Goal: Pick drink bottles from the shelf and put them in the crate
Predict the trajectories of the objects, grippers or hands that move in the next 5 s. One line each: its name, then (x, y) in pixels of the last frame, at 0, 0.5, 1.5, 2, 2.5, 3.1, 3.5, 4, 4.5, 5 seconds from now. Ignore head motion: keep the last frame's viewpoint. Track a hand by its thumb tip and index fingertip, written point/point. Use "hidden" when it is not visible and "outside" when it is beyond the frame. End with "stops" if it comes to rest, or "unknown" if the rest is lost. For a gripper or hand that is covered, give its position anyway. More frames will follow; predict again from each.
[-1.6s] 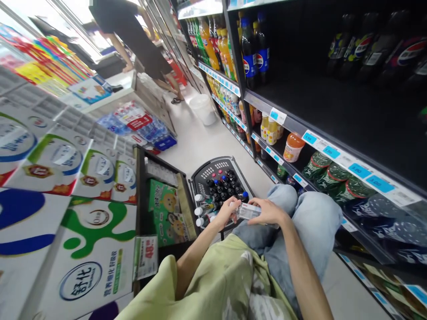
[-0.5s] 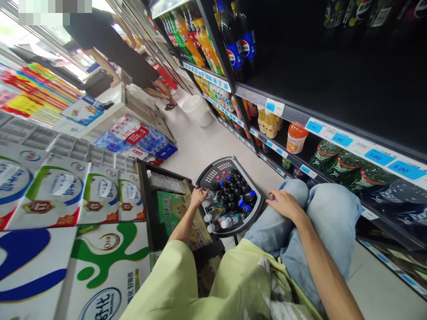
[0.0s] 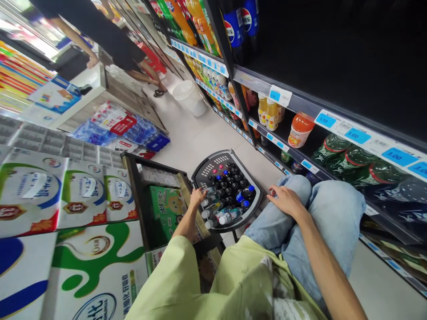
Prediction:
right hand: (269, 196)/(268, 192) (268, 196)/(267, 192) (267, 194)/(266, 190) (267, 188)/(266, 183) (314, 179)/(312, 172) outside outside unknown

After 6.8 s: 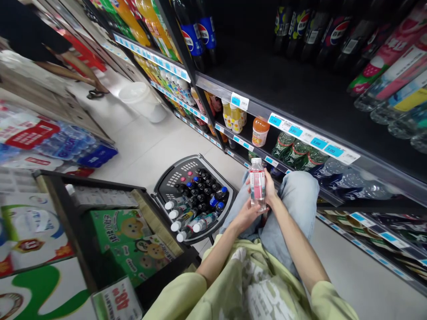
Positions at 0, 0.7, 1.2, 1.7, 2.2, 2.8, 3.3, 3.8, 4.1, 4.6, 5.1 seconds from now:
left hand: (260, 206)/(261, 195) (265, 211)/(263, 198) (265, 210)/(264, 200) (265, 211)/(264, 199) (265, 212)/(263, 200) (266, 210)/(263, 200) (264, 208)/(263, 201) (256, 200)/(262, 200) (251, 196)/(262, 204) (252, 195)/(263, 202) (255, 194)/(263, 199)

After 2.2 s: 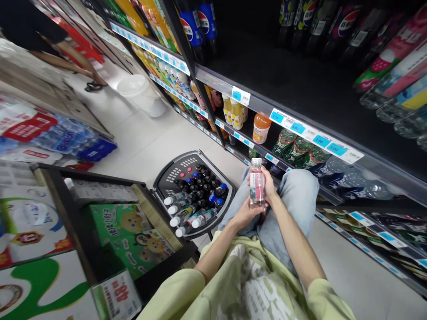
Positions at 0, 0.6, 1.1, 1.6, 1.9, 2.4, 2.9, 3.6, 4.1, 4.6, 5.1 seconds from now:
left hand: (264, 210)/(262, 198) (265, 208)/(263, 198) (263, 206)/(262, 199) (255, 197)/(262, 198) (250, 194)/(262, 202) (251, 192)/(262, 200) (254, 192)/(262, 197) (259, 200)/(262, 196) (259, 202)/(263, 199) (267, 207)/(262, 196) (265, 209)/(263, 202)

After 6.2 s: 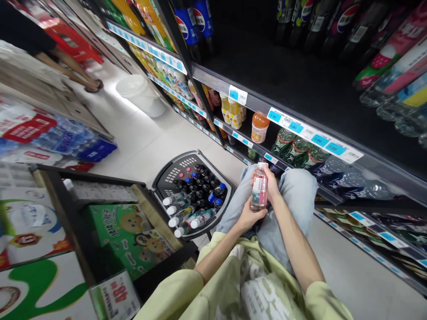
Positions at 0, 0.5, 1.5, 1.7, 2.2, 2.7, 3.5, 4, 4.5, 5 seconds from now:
left hand: (269, 210)/(263, 201) (266, 212)/(264, 205) (270, 212)/(266, 208) stops
right hand: (263, 163)/(255, 171) (263, 163)/(255, 171) (256, 166)/(255, 173) stops

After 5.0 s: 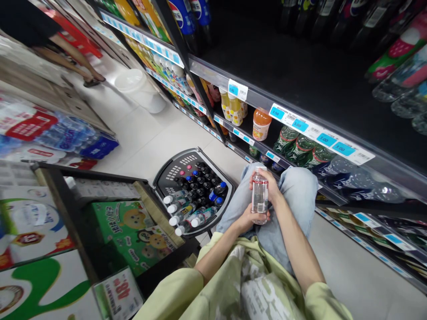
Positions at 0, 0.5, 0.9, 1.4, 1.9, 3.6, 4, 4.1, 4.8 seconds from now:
left hand: (266, 217)/(266, 212) (266, 216)/(266, 212) (266, 216)/(266, 211) (266, 217)/(266, 212) (265, 216)/(266, 210) (271, 216)/(263, 196) (270, 217)/(254, 189) stops

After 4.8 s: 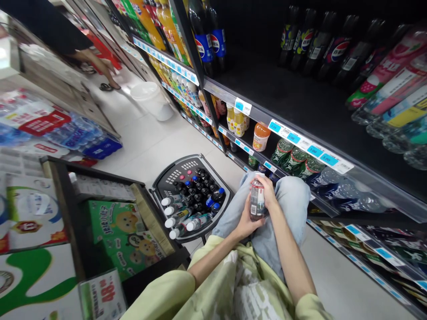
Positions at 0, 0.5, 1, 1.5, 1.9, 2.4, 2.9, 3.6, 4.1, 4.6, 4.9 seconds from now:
left hand: (266, 221)/(254, 192) (257, 214)/(260, 211) (253, 222)/(261, 210) (254, 222)/(260, 210) (254, 223)/(260, 209) (255, 222)/(260, 209) (256, 219)/(260, 209) (266, 218)/(260, 206) (264, 220)/(260, 209) (262, 221)/(261, 213) (261, 220)/(262, 212)

